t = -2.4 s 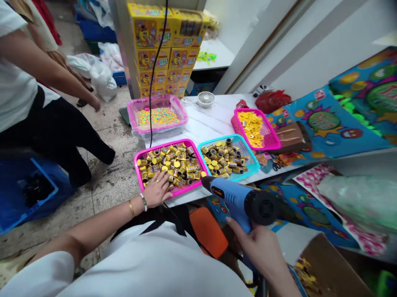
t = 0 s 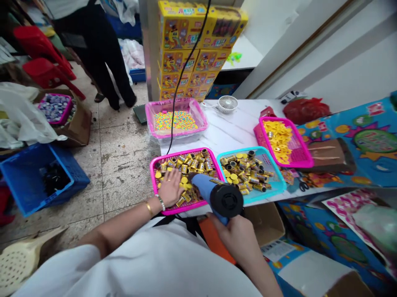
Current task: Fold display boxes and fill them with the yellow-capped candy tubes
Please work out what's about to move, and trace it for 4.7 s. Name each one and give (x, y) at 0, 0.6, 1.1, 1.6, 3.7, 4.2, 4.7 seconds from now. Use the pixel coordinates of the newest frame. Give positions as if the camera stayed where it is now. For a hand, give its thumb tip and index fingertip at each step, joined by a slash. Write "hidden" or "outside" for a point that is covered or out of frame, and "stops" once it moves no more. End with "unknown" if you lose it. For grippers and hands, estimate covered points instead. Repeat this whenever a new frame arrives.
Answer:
blue heat gun: (215, 195) (248, 199) (264, 205) (279, 211) hidden (237, 221) (286, 253)
left hand: (183, 189)/(181, 174) (203, 188)/(204, 176) (213, 184)/(212, 170) (230, 165)/(227, 165) (210, 205)/(215, 187) (226, 173)/(226, 167) (212, 184)/(212, 180)
right hand: (212, 214)/(214, 219) (236, 213)/(245, 232) unknown

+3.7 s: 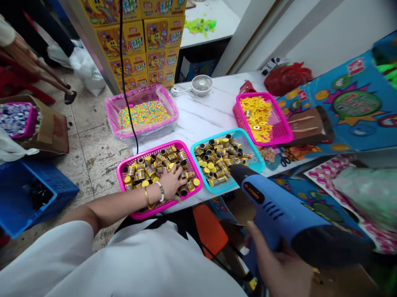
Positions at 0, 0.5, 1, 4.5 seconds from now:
blue heat gun: hidden (201, 218) (249, 243) (283, 211)
left hand: (183, 200)/(189, 181) (196, 166)/(196, 159) (182, 179)/(184, 175) (229, 138)/(223, 145)

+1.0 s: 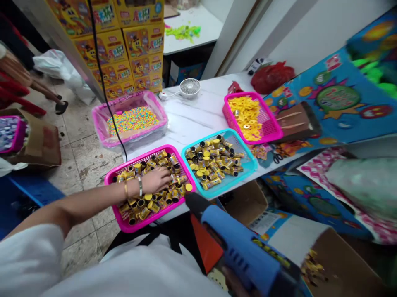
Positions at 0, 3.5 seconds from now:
blue heat gun: (242, 249) (273, 213)
left hand: (173, 185)/(175, 180) (217, 140)/(212, 147)
right hand: (231, 246)/(232, 232) (249, 221)/(248, 229)

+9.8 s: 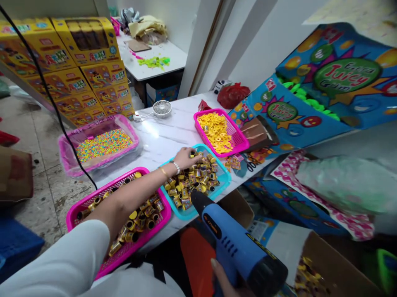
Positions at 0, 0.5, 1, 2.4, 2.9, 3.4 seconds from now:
blue heat gun: hidden (221, 218) (176, 256) (242, 229) (190, 239) (175, 266)
left hand: (201, 158)/(196, 154) (93, 228)/(99, 227) (117, 213)/(121, 204) (200, 178)/(202, 165) (103, 213)/(101, 206) (111, 265)/(114, 242)

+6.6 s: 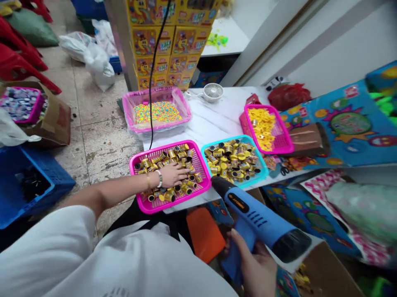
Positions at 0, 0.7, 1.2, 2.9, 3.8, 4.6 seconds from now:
blue heat gun: (256, 219) (239, 193) (227, 192) (214, 169) (210, 213) hidden
left hand: (184, 185)/(189, 179) (193, 188)/(193, 177) (144, 180)/(139, 176) (139, 193)/(142, 187) (137, 200)/(130, 203) (144, 182)/(148, 193)
right hand: (231, 230)/(233, 230) (220, 208)/(222, 217) (213, 209)/(225, 227) (206, 185)/(213, 189) (202, 240)/(205, 222) unknown

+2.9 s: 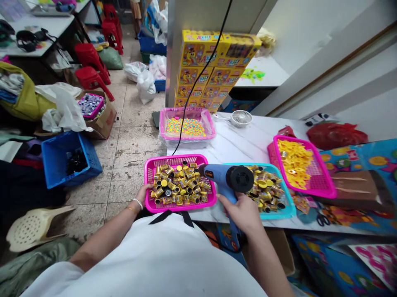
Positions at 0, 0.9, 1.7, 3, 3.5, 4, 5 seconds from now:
blue heat gun: (228, 180) (217, 217) hidden (176, 248) (176, 231) (175, 218) (200, 256)
pink basket of yellow-capped candy tubes: (180, 182) (180, 181) (183, 172) (175, 175) (171, 174) (175, 177) (183, 180)
left hand: (155, 187)/(159, 184) (153, 191)/(147, 192) (166, 173)/(165, 185) (149, 193)/(150, 190) (145, 192)/(146, 190) unknown
right hand: (217, 192)/(224, 198) (204, 237)/(210, 225) unknown

